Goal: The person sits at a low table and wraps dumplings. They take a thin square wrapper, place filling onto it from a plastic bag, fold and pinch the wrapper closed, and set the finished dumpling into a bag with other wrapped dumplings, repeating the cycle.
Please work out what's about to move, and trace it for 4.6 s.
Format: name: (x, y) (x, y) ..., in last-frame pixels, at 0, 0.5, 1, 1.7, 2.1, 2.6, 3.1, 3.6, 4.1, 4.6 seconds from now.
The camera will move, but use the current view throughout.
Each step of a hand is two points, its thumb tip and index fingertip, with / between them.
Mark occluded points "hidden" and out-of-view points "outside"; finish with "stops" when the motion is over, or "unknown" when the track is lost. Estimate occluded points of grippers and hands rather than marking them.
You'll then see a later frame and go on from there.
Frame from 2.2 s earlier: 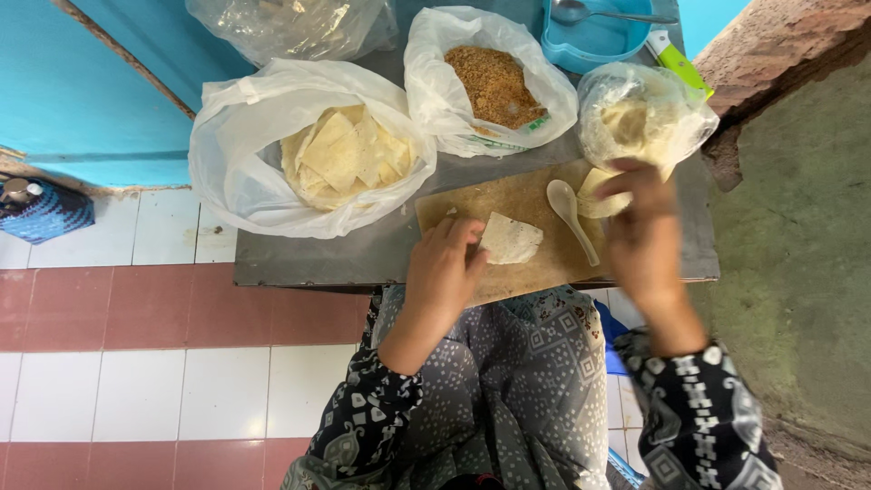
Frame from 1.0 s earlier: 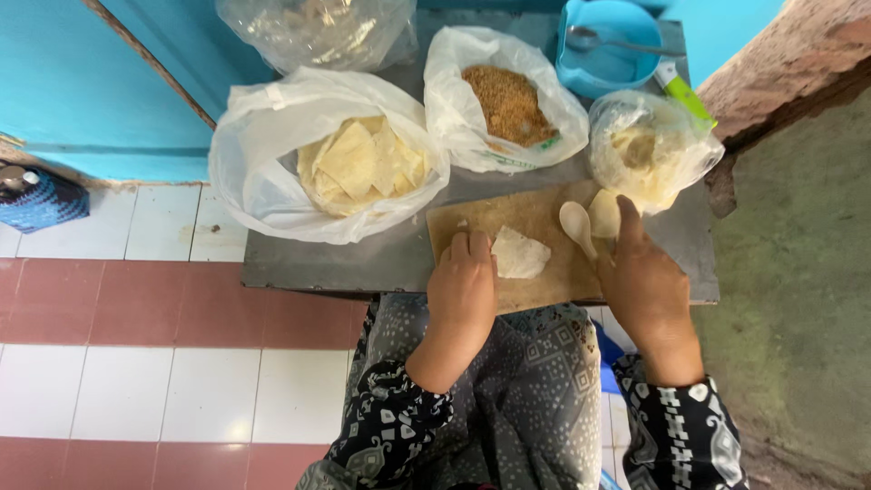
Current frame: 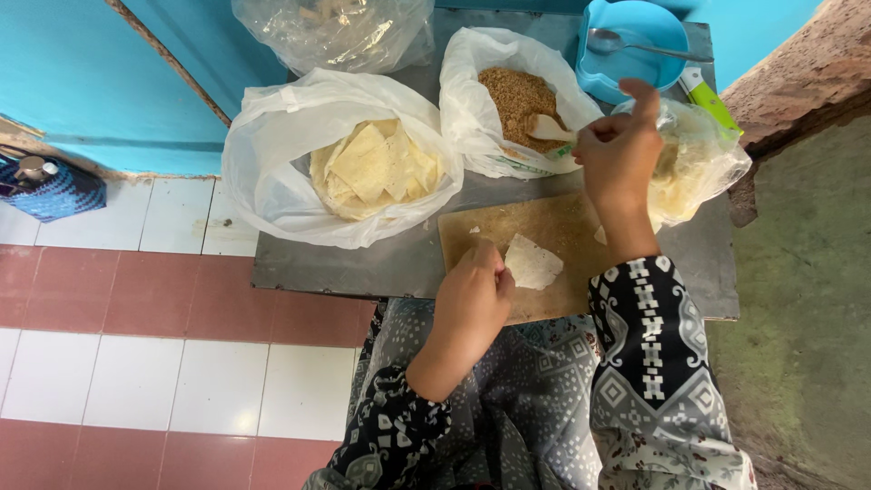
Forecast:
white plastic soup spoon: (555, 132) (569, 230) (554, 286) (593, 234) (606, 242) stops
left hand: (507, 272)/(494, 270) (502, 263)/(495, 260) (505, 265)/(504, 255) (519, 271)/(521, 244) (518, 280)/(521, 245) (520, 273)/(524, 255) (516, 284)/(526, 266) (518, 282)/(523, 262) (520, 282)/(523, 266) (519, 263)/(508, 256)
right hand: (587, 132)/(621, 87) (614, 236)/(654, 197) (573, 324)/(567, 289) (573, 261)/(589, 215) (544, 257)/(571, 199) (547, 258)/(565, 208) (544, 270)/(578, 215) (552, 285)/(556, 220) (536, 268)/(562, 202) (531, 276)/(537, 217)

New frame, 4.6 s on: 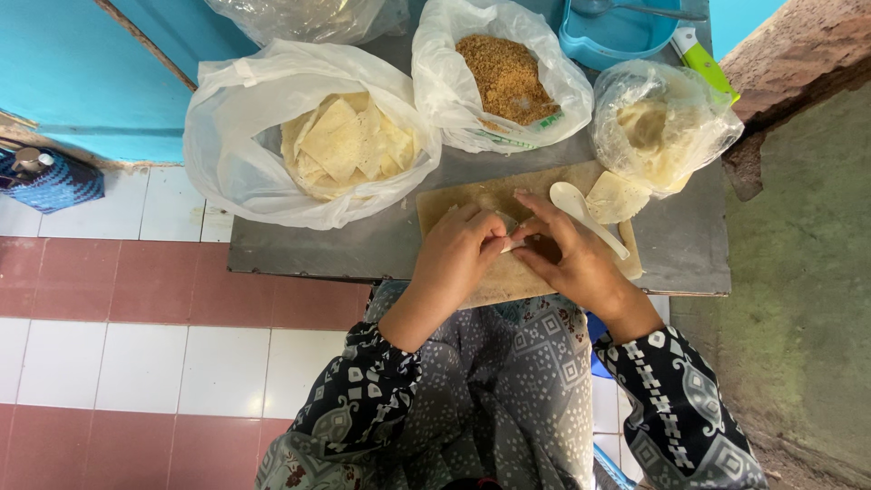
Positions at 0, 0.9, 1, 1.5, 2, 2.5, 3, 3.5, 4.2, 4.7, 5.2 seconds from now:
thin dumpling wrapper: (509, 240) (507, 231) (508, 230) (500, 230) (500, 224) (500, 218) (499, 212) (501, 209) (454, 193) hidden hidden
left hand: (506, 242)/(495, 235) (507, 239)/(494, 239) (506, 236)/(493, 236) (498, 243)/(490, 236) (497, 230)/(494, 214) (490, 243)/(495, 230) (487, 255)/(491, 225) (493, 245)/(489, 190) (317, 196)/(303, 153) (351, 157)/(347, 160) (363, 165)/(367, 150)
right hand: (518, 255)/(522, 193) (517, 241)/(515, 193) (517, 245)/(514, 204) (508, 243)/(502, 209) (502, 241)/(495, 209) (507, 242)/(502, 203) (514, 244)/(498, 204) (520, 235)/(511, 174) (472, 189)/(465, 130) (351, 7)/outside (419, 134)/(447, 23)

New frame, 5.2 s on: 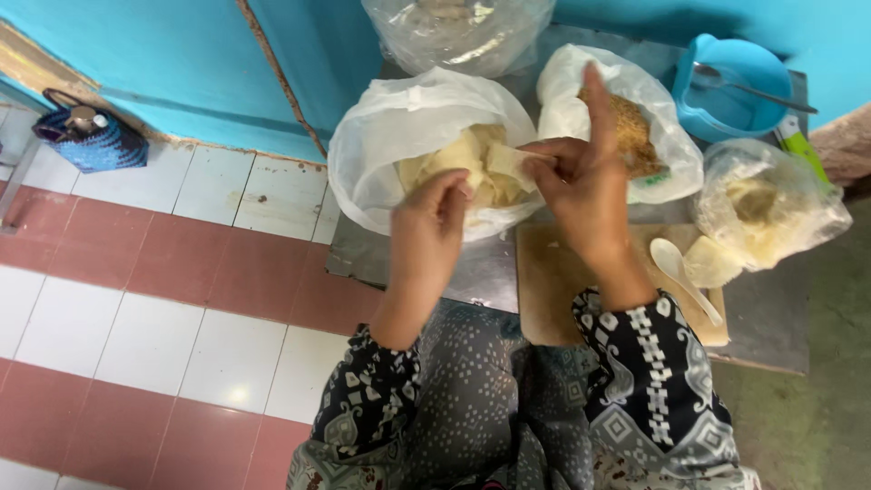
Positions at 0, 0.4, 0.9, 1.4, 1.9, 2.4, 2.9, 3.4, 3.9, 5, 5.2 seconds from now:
triangular dumpling wrapper: (506, 162) (575, 279) (646, 291) (621, 292) (632, 294) stops
small wrapper piece: hidden hidden hidden hidden hidden hidden hidden hidden hidden (589, 259) (597, 283)
left hand: (466, 189)/(467, 175) (532, 244)/(550, 249) (564, 266)/(563, 260) (568, 286)/(566, 274) (562, 279)/(557, 249) (446, 213)/(451, 190) (556, 328)/(566, 297) (555, 324)/(566, 291) (548, 294)/(543, 277) (579, 258)/(583, 229) (583, 287)/(588, 252)
right hand: (526, 169)/(585, 76) (603, 265)/(662, 205) (622, 284)/(660, 253) (644, 290)/(683, 244) (743, 235)/(719, 215) (637, 297)/(614, 266) (609, 302)/(597, 256) (665, 280)/(679, 232) (515, 181)/(536, 116) (615, 255)/(652, 180) (618, 279)/(655, 212)

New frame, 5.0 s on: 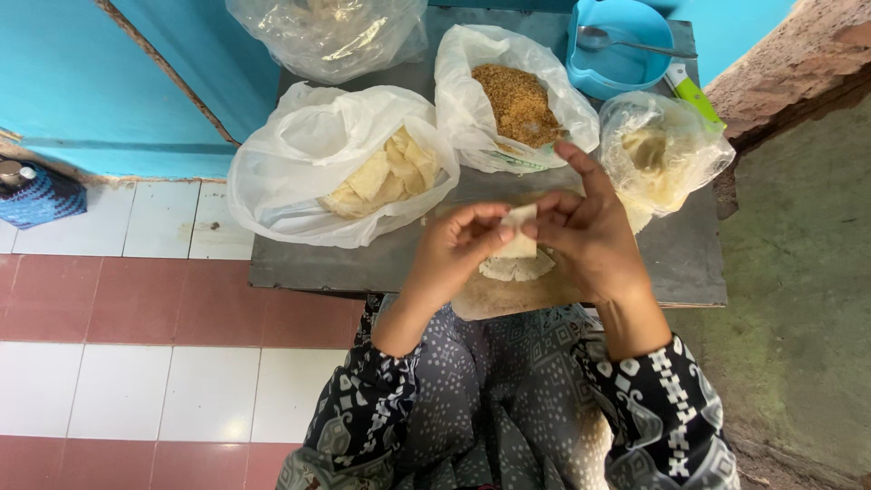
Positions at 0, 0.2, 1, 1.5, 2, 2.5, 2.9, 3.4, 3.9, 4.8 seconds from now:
small wrapper piece: (517, 231) (529, 253) (530, 264) (564, 243) (519, 261) (515, 270) stops
left hand: (508, 231)/(510, 203) (516, 259)/(517, 225) (519, 263)/(519, 255) (400, 234)/(399, 226) (383, 230)/(386, 221) (378, 199)/(382, 170) (505, 276)/(501, 256) (511, 280)/(501, 263) (501, 258)/(496, 257) (480, 265)/(475, 254)
right hand: (536, 223)/(560, 145) (547, 245)/(572, 175) (528, 260)/(568, 186) (551, 243)/(594, 183) (509, 279)/(519, 203) (534, 266)/(539, 201) (530, 270)/(540, 208) (528, 270)/(554, 198) (529, 266)/(558, 202) (620, 234)/(637, 187)

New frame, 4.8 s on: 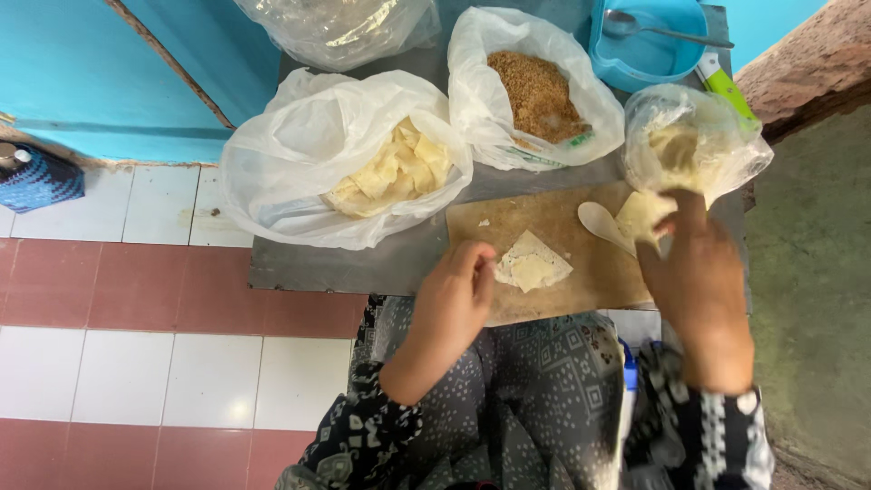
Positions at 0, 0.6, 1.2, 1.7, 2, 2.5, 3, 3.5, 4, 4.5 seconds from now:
white plastic soup spoon: (607, 229) (587, 145) (577, 123) (576, 266) (565, 276) (579, 265) (600, 227) stops
triangular dumpling wrapper: (532, 260) (532, 260) (536, 260) (537, 267) (544, 271) (543, 272) (551, 269) (542, 265) stops
left hand: (490, 265)/(485, 254) (496, 269)/(488, 266) (506, 265)/(497, 252) (511, 268)/(502, 249) (509, 271)/(504, 250) (515, 273)/(514, 253) (512, 273)/(507, 262) (514, 274)/(507, 257) (504, 269)/(507, 257) (508, 267)/(507, 259)
right hand: (638, 235)/(659, 187) (616, 169)/(628, 139) (605, 140)/(621, 103) (609, 286)/(634, 261) (602, 318)/(596, 275) (612, 302)/(610, 267) (627, 253)/(627, 223) (554, 263)/(578, 221) (551, 260)/(572, 221) (541, 272)/(548, 231)

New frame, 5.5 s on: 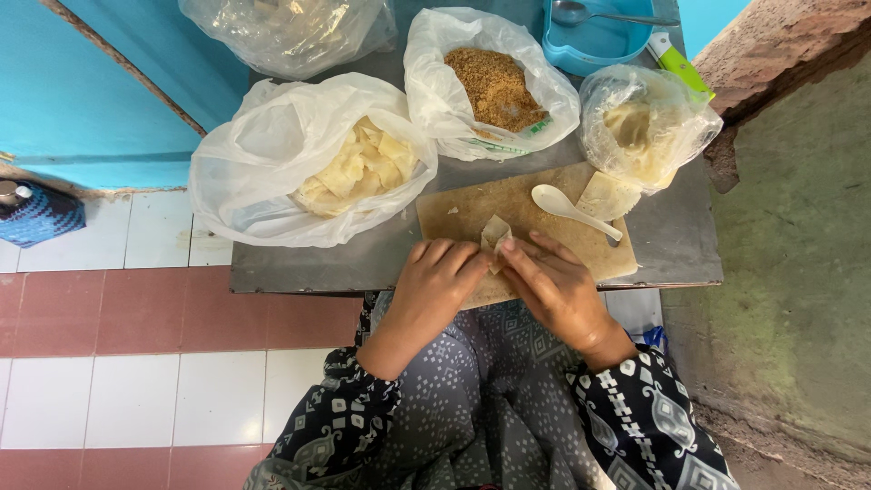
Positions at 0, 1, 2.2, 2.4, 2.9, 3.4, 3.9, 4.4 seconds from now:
triangular dumpling wrapper: (497, 242) (497, 241) (497, 235) (497, 232) (497, 231) (493, 233) (494, 226) (492, 221)
left hand: (477, 275)/(485, 254) (489, 276)/(490, 249) (484, 265)/(488, 255) (494, 254)/(492, 245) (486, 253)/(490, 240) (490, 244)/(489, 234) (490, 244)/(487, 235) (487, 237)/(482, 226)
right hand: (505, 275)/(507, 240) (511, 265)/(513, 227) (508, 266)/(500, 234) (506, 247)/(509, 211) (505, 254)/(506, 229) (497, 248)/(497, 214) stops

